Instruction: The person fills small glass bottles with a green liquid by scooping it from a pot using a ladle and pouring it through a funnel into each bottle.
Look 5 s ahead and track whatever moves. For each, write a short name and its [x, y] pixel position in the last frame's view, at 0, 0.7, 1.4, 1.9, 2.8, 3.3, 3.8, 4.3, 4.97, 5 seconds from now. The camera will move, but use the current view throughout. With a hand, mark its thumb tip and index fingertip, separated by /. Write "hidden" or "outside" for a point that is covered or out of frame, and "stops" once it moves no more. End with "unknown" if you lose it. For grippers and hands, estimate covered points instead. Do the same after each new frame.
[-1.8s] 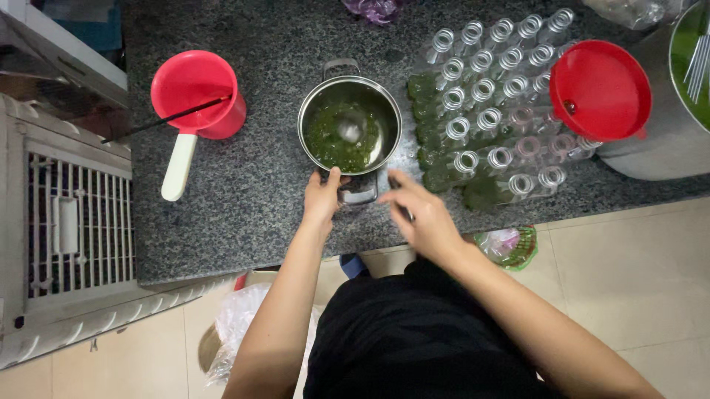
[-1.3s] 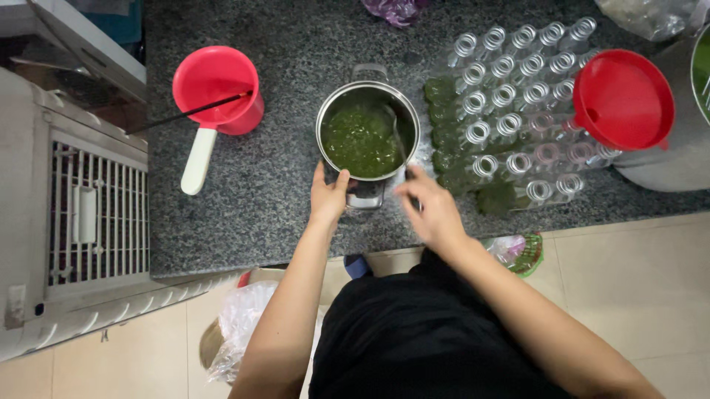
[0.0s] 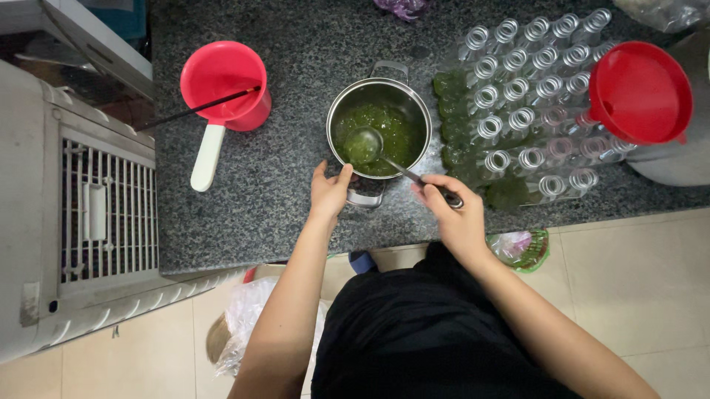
steel ladle with black handle: [403, 171] [425, 150] outside outside outside outside [459, 160] [414, 179] [420, 182] [420, 179]
red plastic funnel: [639, 93] [639, 93] [639, 93] [663, 92] [645, 132] [656, 123] stops
left hand: [348, 167]/[323, 163] [350, 166]/[324, 162] [589, 124]/[557, 103] [615, 90]/[606, 91] [602, 116]/[585, 115] [555, 110]/[546, 107] [363, 173]/[316, 156] [360, 189]/[357, 183] [350, 191]/[346, 180] [350, 192]/[347, 181]
right hand: [429, 189]/[423, 181] [470, 165]/[462, 157] outside outside outside outside [488, 187]/[481, 179] [422, 217]/[420, 201] [456, 196]/[447, 188] [459, 194]/[450, 186]

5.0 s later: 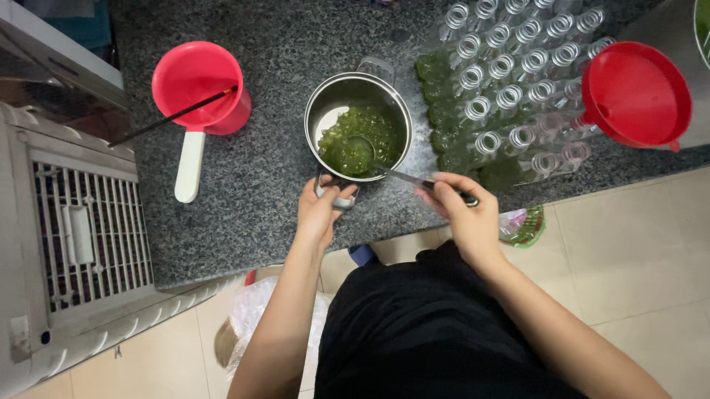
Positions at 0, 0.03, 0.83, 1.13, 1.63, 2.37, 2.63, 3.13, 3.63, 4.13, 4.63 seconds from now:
steel ladle with black handle: [402, 176] [402, 173] [408, 162] [436, 149] outside outside outside outside outside outside outside
red plastic funnel: [636, 95] [636, 95] [636, 95] [636, 95] [636, 95] [674, 81] [653, 80] [643, 92] [643, 92] [662, 87] [659, 85]
left hand: [334, 188]/[330, 177] [335, 189]/[330, 178] [344, 197]/[342, 183] [338, 188]/[297, 179] [536, 146]/[522, 128] [613, 84]/[611, 104] [597, 83]/[597, 97] [596, 94]/[591, 99] [601, 93]/[593, 99] [607, 90]/[597, 91] [607, 91]/[597, 92]
right hand: [438, 188]/[430, 180] [442, 186]/[432, 178] [457, 173]/[446, 166] [493, 165]/[480, 157] outside outside outside outside outside outside outside

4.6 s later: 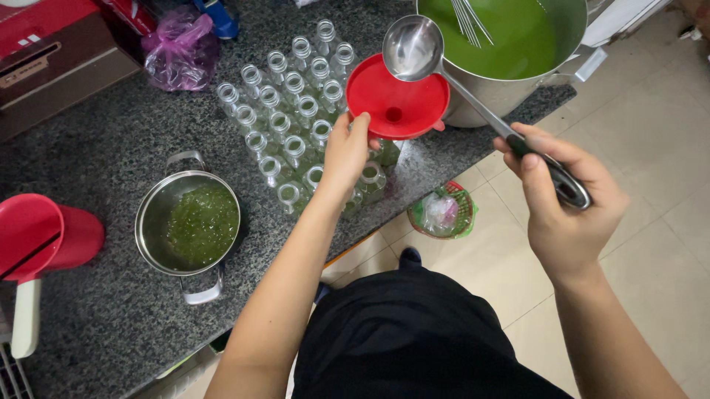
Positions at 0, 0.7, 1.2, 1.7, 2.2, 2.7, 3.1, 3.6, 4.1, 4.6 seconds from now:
steel ladle with black handle: [477, 105] [475, 83] [457, 92] [294, 176] [214, 218] [230, 251] [224, 229] [252, 244] [235, 237] [234, 241]
small two-handled steel pot: [188, 223] [188, 223] [188, 223] [188, 223] [216, 214] [213, 214] [215, 212] [210, 212] stops
red plastic funnel: [397, 95] [377, 64] [384, 74] [390, 69] stops
left hand: [364, 114]/[369, 113] [341, 85]/[353, 87] [349, 93]/[353, 91] [214, 222]/[177, 217] [232, 282]/[214, 262] [214, 278]/[197, 261] [215, 277]/[195, 255] [210, 277]/[191, 253] [208, 280]/[189, 255] [220, 282]/[202, 259]
right hand: [532, 155]/[526, 139] [548, 132]/[544, 115] [524, 135]/[522, 118] [346, 204]/[343, 194] [251, 252]/[238, 243] [269, 246]/[265, 242] [257, 243]/[253, 233] [286, 238]/[280, 233] [272, 244]/[268, 241] [276, 237]/[272, 232]

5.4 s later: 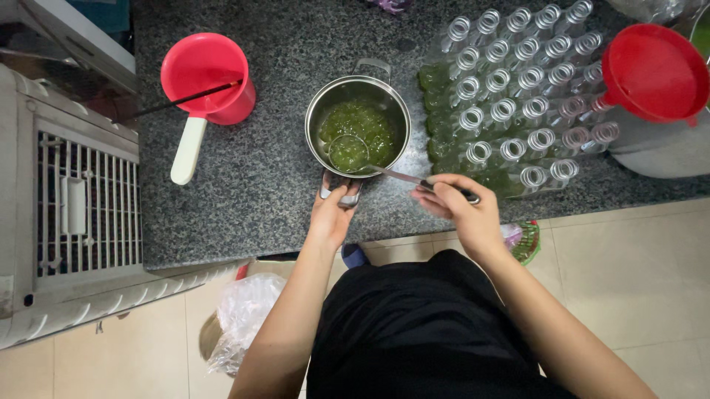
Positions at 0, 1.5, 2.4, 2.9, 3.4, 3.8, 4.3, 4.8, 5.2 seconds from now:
steel ladle with black handle: [397, 175] outside outside outside outside outside [505, 119] [423, 134] [406, 171]
small two-handled steel pot: [357, 126] [384, 116] [384, 116] [384, 116] [384, 116] [384, 116] [384, 116] [374, 118] [371, 115]
red plastic funnel: [655, 73] [655, 75] [656, 72] [684, 27] [647, 31] [665, 35] stops
left hand: [344, 190]/[331, 169] [617, 70]/[591, 81] [612, 76]/[596, 85] [624, 41]/[614, 56] [601, 39]/[592, 49] [591, 68]/[560, 55] [340, 180]/[300, 177] [343, 181]/[330, 154] [339, 179]/[326, 151]
right hand: [441, 186]/[429, 181] outside outside outside outside outside [539, 166]/[533, 152] [432, 182]/[426, 169] [446, 183]/[434, 180]

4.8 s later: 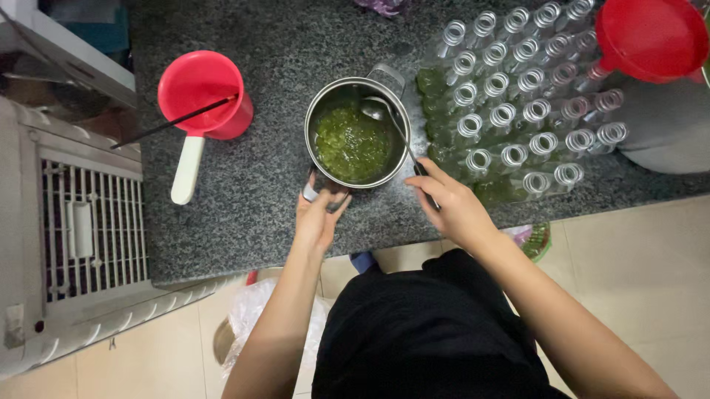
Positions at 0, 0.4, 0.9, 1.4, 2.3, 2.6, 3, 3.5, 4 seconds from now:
steel ladle with black handle: [406, 147] [392, 184] [389, 166] [398, 163] outside outside outside outside outside
small two-handled steel pot: [357, 133] [354, 131] [346, 129] [348, 132] [337, 132] stops
left hand: [334, 194]/[320, 167] [328, 192]/[315, 165] [323, 186]/[307, 165] [335, 196]/[322, 173] [506, 128]/[501, 122] [558, 90]/[550, 86] [609, 45]/[587, 42] [599, 47]/[593, 47] [579, 47]/[562, 28]
right hand: [417, 195]/[410, 182] [431, 195]/[420, 192] [423, 193]/[415, 186] [447, 178]/[434, 173] outside outside [693, 179]/[706, 163] [695, 180]/[709, 168] outside

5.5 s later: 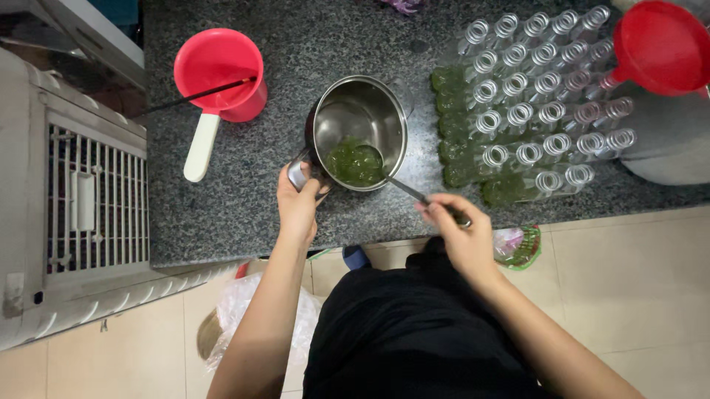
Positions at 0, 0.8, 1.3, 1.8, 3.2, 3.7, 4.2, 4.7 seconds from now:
steel ladle with black handle: [405, 188] [429, 167] [425, 168] [509, 138] outside outside outside outside
red plastic funnel: [662, 48] [662, 48] [662, 48] [662, 48] outside [657, 7] [646, 21] [652, 20]
left hand: [318, 182]/[305, 161] [334, 190]/[319, 177] [344, 193]/[338, 187] [374, 162]/[336, 145] outside/[618, 10] [606, 8]/[597, 20] [602, 22]/[587, 13] [603, 27]/[569, 12]
right hand: [434, 207]/[428, 200] [475, 186]/[463, 179] [469, 185]/[458, 179] [592, 151]/[570, 145] outside outside outside outside

